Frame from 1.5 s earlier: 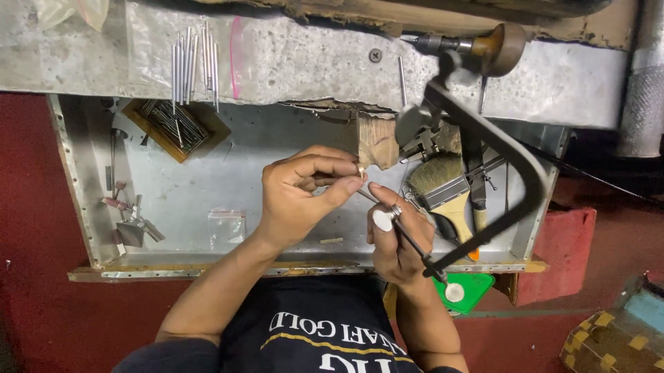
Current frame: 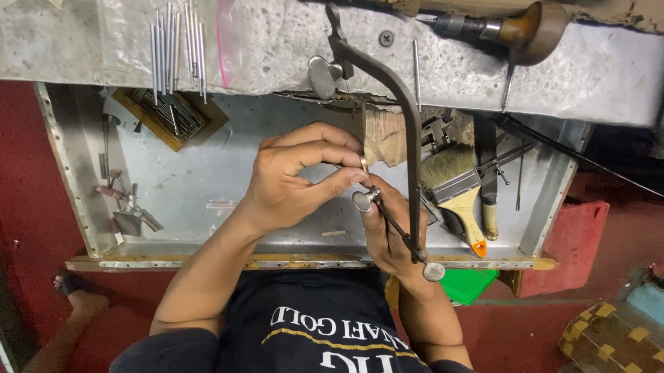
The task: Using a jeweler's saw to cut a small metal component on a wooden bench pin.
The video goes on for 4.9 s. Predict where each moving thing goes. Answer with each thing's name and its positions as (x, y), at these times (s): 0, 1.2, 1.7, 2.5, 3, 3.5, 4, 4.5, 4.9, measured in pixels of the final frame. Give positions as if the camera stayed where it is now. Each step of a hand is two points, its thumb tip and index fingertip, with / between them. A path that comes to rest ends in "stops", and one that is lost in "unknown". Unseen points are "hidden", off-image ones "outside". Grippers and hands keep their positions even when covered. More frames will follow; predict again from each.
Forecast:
jeweler's saw with dark metal frame: (412, 130) (415, 123) (415, 127) (412, 143) (414, 153) (414, 170) (417, 160) (420, 158) (418, 168)

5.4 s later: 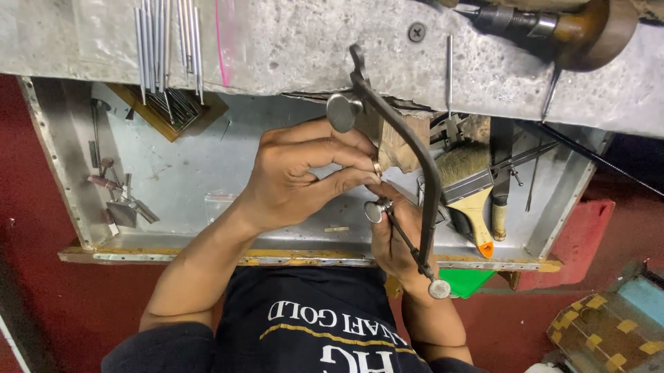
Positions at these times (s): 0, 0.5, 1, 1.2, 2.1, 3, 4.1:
jeweler's saw with dark metal frame: (431, 172) (429, 171) (424, 176) (427, 180) (424, 180) (418, 184) (403, 183)

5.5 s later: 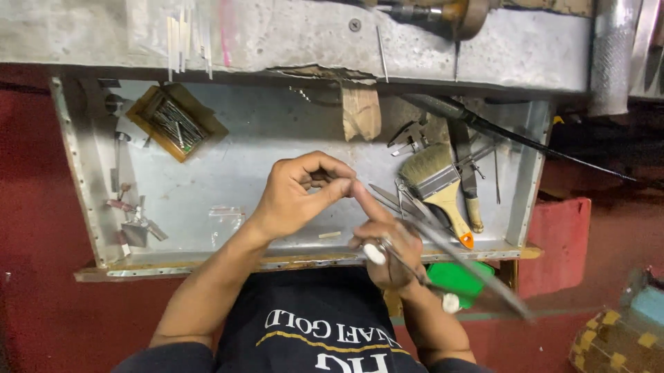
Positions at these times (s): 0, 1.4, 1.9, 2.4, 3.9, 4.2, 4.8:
jeweler's saw with dark metal frame: (456, 259) (466, 162) (425, 125) (419, 106) (413, 130) (415, 119) (410, 138)
left hand: (349, 184)/(352, 175) (345, 148)/(346, 138) stops
right hand: (381, 247)/(357, 233) (363, 193)/(354, 157) (361, 172)/(348, 160) (357, 167)/(342, 160) (352, 177)/(340, 172) (354, 169)/(339, 163) (354, 182)/(341, 175)

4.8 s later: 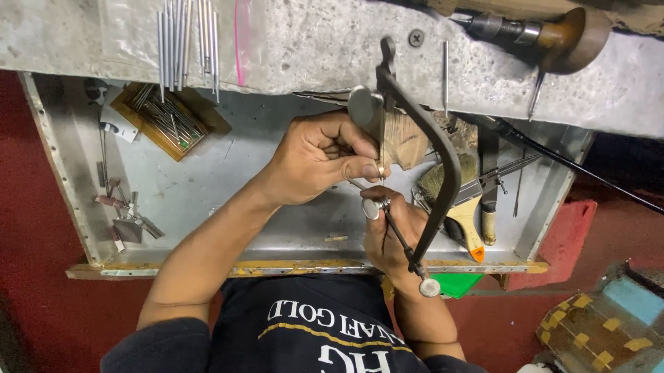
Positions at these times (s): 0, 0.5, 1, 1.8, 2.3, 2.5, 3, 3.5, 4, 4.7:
jeweler's saw with dark metal frame: (450, 164) (452, 170) (449, 168) (471, 171) (552, 254) (636, 182) (541, 126) (469, 111) (461, 107) (455, 117)
right hand: (379, 209)/(361, 193) (381, 210)/(364, 197) (377, 206)/(366, 194) (383, 214)/(373, 208) (383, 227)/(387, 203) (414, 224)/(401, 194) (400, 217)/(416, 182) (384, 215)/(393, 184) (383, 212)/(391, 181) (385, 218)/(390, 186)

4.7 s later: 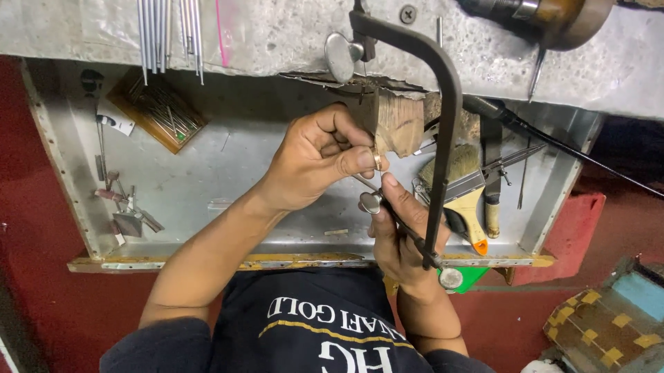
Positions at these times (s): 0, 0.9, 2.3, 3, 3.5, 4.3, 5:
jeweler's saw with dark metal frame: (451, 102) (463, 84) (456, 141) (462, 105) (461, 110) (462, 107) (460, 129)
right hand: (380, 208)/(386, 175) (382, 200)/(371, 178) (381, 212)/(369, 192) (383, 198)/(366, 177) stops

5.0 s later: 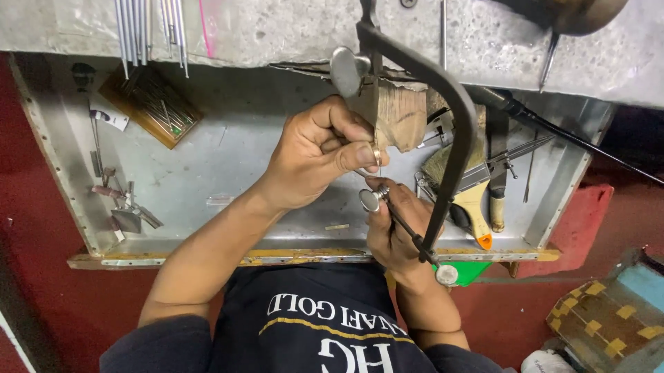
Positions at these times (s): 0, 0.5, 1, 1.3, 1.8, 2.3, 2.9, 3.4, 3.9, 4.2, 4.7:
jeweler's saw with dark metal frame: (465, 122) (563, 339) (635, 191) (510, 93) (470, 84) (467, 93) (469, 90) (471, 92) (471, 99) stops
right hand: (381, 197)/(366, 174) (407, 242)/(396, 219) (413, 206)/(399, 193) (395, 204)/(384, 189) (388, 195)/(374, 177) (388, 199)/(374, 183) (384, 195)/(373, 176) stops

